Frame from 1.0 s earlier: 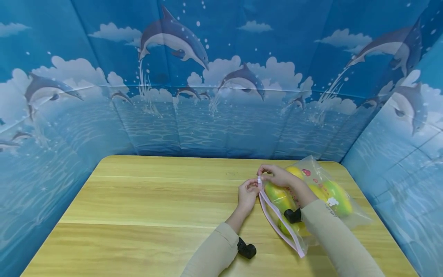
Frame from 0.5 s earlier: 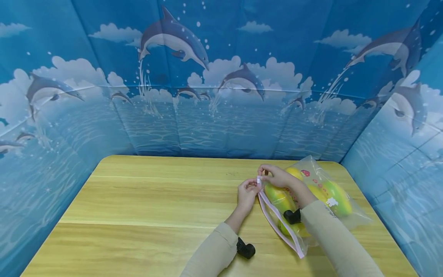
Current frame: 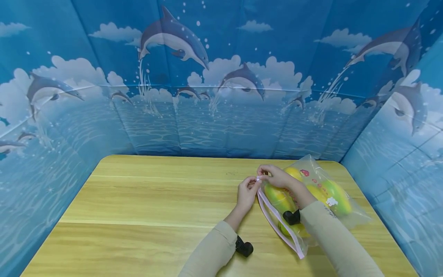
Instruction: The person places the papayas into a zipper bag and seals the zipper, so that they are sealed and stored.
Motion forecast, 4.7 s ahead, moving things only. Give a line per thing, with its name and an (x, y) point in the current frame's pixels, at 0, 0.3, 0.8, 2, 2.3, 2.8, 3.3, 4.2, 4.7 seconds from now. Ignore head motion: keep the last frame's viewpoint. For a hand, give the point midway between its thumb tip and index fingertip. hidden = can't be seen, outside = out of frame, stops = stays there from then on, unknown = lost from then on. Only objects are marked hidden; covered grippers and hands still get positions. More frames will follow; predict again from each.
clear zipper bag of papayas: (308, 203) (307, 203) (307, 202) (309, 206) (310, 208) (309, 210) (308, 211) (306, 212) (304, 213)
left hand: (267, 180) (266, 180) (268, 185) (284, 210) (286, 219) (287, 226) (285, 231) (285, 237) (281, 235)
right hand: (266, 177) (265, 177) (266, 173) (272, 166) (273, 166) (273, 165) (272, 165) (269, 169) (269, 169)

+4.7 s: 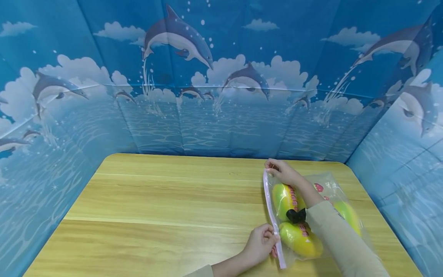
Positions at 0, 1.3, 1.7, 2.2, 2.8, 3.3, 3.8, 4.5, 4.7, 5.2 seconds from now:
clear zipper bag of papayas: (309, 215) (311, 214) (310, 214) (310, 215) (310, 216) (310, 214) (311, 214) (311, 214) (309, 213) (291, 209)
left hand: (286, 238) (290, 254) (290, 255) (279, 217) (279, 211) (278, 211) (278, 211) (275, 206) (273, 204) (255, 199)
right hand: (273, 170) (275, 166) (273, 168) (272, 169) (287, 168) (336, 173) (345, 190) (344, 195) (344, 194) (327, 190)

